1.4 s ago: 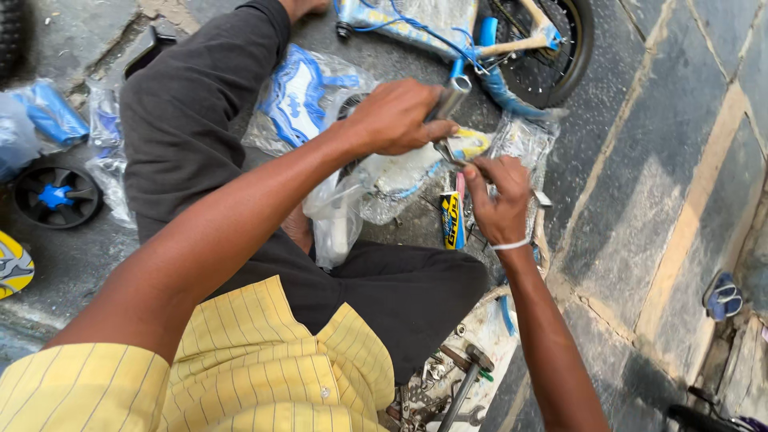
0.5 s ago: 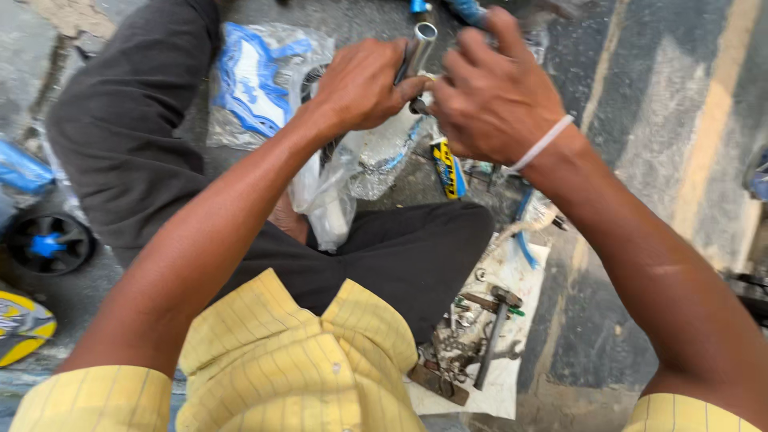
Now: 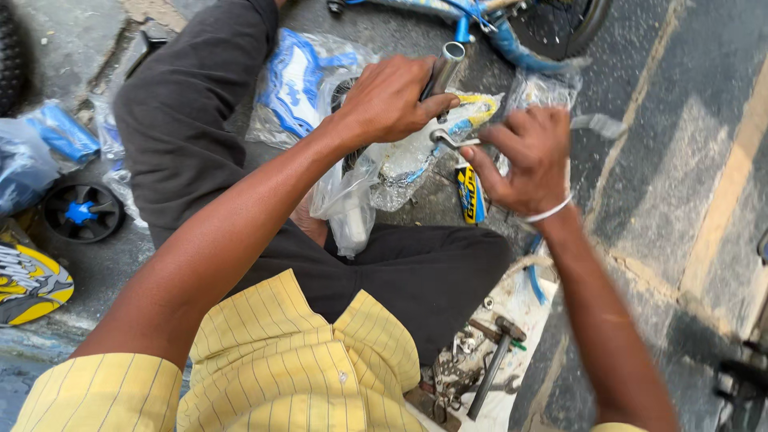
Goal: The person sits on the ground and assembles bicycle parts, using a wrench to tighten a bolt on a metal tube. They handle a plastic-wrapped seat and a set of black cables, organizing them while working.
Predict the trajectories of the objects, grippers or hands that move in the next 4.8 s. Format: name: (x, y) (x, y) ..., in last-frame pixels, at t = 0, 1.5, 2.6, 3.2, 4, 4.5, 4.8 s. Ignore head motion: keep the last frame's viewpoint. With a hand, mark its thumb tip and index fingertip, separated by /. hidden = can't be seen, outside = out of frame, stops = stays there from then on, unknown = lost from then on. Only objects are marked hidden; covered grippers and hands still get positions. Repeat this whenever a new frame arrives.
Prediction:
plastic-wrapped bicycle seat with post and white backrest: (390, 166) (398, 168) (402, 158) (404, 174) (409, 175) (394, 179) (408, 171)
offset ring wrench: (522, 132) (522, 100) (542, 94) (521, 88) (517, 173) (502, 90) (537, 154)
left hand: (453, 103)/(419, 96) (465, 118)/(441, 102) (454, 112)/(415, 103) (455, 123)/(434, 109) (460, 129)/(430, 119) (438, 120)/(424, 106) (457, 117)/(425, 107)
right hand: (452, 150)/(475, 141) (476, 149)/(495, 135) (461, 143)/(484, 135) (486, 145)/(511, 138) (469, 183)/(485, 180) (484, 146)/(513, 150) (469, 136)/(494, 129)

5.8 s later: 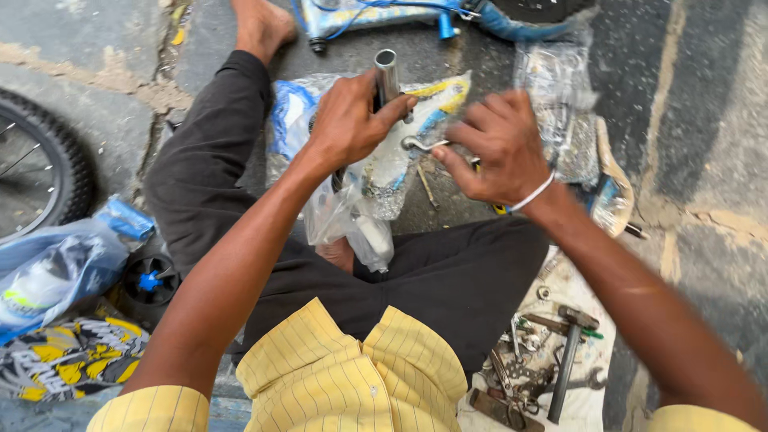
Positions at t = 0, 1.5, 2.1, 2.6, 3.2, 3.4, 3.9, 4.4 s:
offset ring wrench: (492, 132) (485, 72) (483, 146) (491, 66) (465, 69) (474, 75) (491, 86) (461, 142)
right hand: (440, 155)/(458, 145) (446, 140)/(457, 121) (435, 151)/(449, 142) (446, 113)/(469, 107) (447, 129)/(457, 114) (428, 119)/(457, 101) (433, 135)/(457, 123) (428, 136)/(442, 147)

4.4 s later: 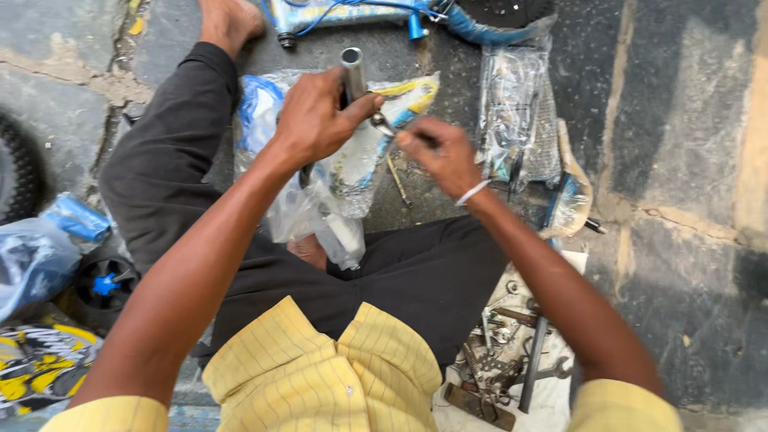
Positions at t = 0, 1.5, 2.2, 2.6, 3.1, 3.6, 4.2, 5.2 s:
plastic-wrapped bicycle seat with post and white backrest: (348, 170) (347, 176) (343, 172) (333, 165) (331, 171) (333, 171) (339, 171) (341, 168)
offset ring wrench: (426, 140) (442, 51) (406, 43) (405, 139) (422, 39) (441, 111) (399, 40) (439, 119)
left hand: (380, 101)/(349, 107) (373, 102)/(343, 107) (371, 103)/(342, 100) (364, 97)/(332, 102) (362, 94)/(330, 97) (362, 93)/(331, 106) (362, 96)/(335, 92) (368, 97)/(339, 106)
right hand: (393, 135)/(408, 146) (380, 122)/(400, 91) (399, 117)/(403, 98) (382, 132)/(386, 129) (392, 103)/(402, 89) (394, 142)/(415, 131) (391, 97)/(398, 81) (378, 116)/(408, 103)

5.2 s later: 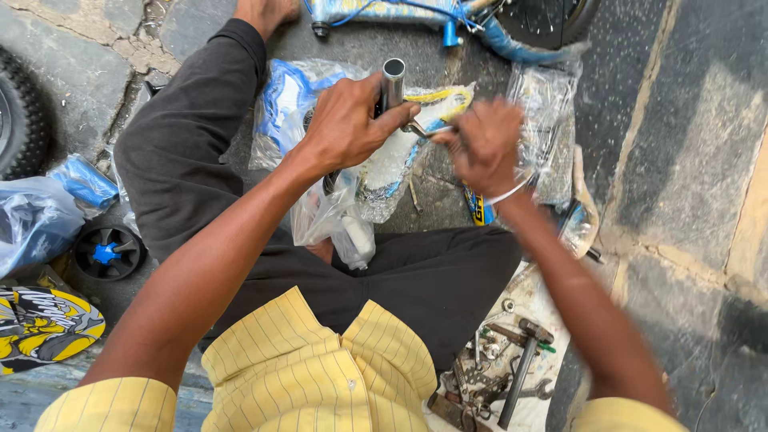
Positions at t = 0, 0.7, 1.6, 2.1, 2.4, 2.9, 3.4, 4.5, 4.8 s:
plastic-wrapped bicycle seat with post and white backrest: (374, 174) (375, 181) (305, 130) (363, 227) (365, 236) (367, 243) (382, 247) (361, 262) (361, 256)
offset ring wrench: (480, 144) (502, 101) (494, 245) (485, 218) (413, 209) (392, 256) (442, 210) (421, 212) (423, 204)
left hand: (415, 111)/(382, 114) (416, 117)/(382, 116) (245, 73)/(246, 42) (322, 171)/(339, 166) (318, 172)/(351, 175) (308, 177)/(345, 178) (304, 181)/(323, 168) (328, 174)/(358, 186) (318, 169)/(351, 184)
right hand: (423, 131)/(451, 123) (429, 135)/(463, 126) (514, 222)/(503, 218) (492, 190)/(481, 189) (402, 212)/(394, 222) (390, 256)/(384, 253) (436, 205)/(427, 211) (415, 204)/(400, 213) (414, 201)/(404, 218)

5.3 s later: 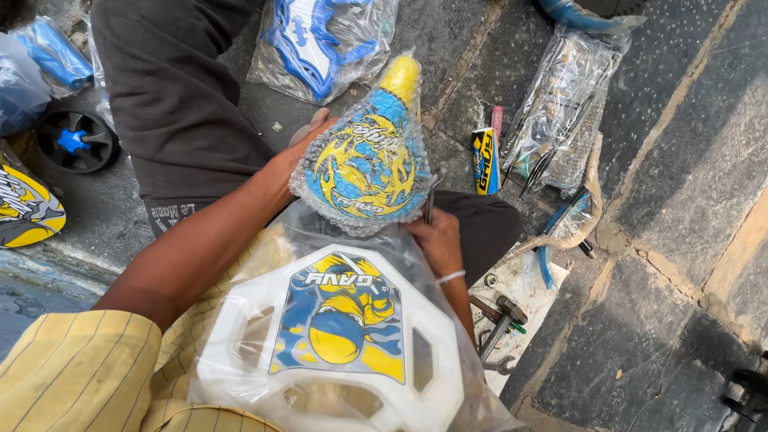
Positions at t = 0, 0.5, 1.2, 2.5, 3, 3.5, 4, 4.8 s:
offset ring wrench: (428, 210) (439, 204) (434, 171) (446, 172) (443, 181) (440, 190) (397, 213) (425, 221)
left hand: (328, 111)/(358, 128) (325, 111)/(352, 135) (317, 110)/(357, 111) (356, 251)/(360, 247) (349, 110)/(364, 135) (325, 111)/(351, 137) (321, 119)/(349, 136) (322, 113)/(347, 127)
right hand: (410, 219)/(407, 217) (450, 170)/(429, 176) (419, 158)/(405, 173) (437, 172)/(410, 174) (414, 166)/(399, 164) (432, 186)/(426, 185) (388, 223)/(389, 225) (418, 212)/(412, 210)

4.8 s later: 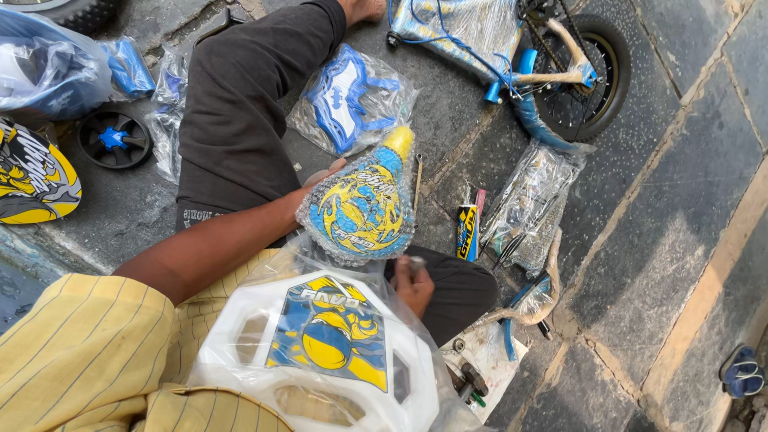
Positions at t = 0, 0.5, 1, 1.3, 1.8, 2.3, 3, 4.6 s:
plastic-wrapped bicycle seat with post and white backrest: (354, 242) (393, 161) (444, 173) (441, 164) (427, 151) (430, 150) (441, 134) (433, 132)
offset ring wrench: (410, 270) (487, 241) (637, 183) (641, 121) hidden hidden (557, 94) (547, 100)
left hand: (340, 162)/(359, 176) (326, 49)/(352, 60) (356, 154)/(376, 159) (342, 163)/(349, 168) (337, 159)/(341, 166) (349, 160)/(354, 169) (381, 190)/(375, 180) (393, 155)/(374, 181)
right hand: (406, 261)/(400, 259) (514, 268)/(499, 242) (576, 194)/(587, 184) (552, 116)/(574, 98) (533, 76)/(543, 83) (538, 69)/(550, 75) (515, 85)/(536, 86) (539, 90)/(544, 88)

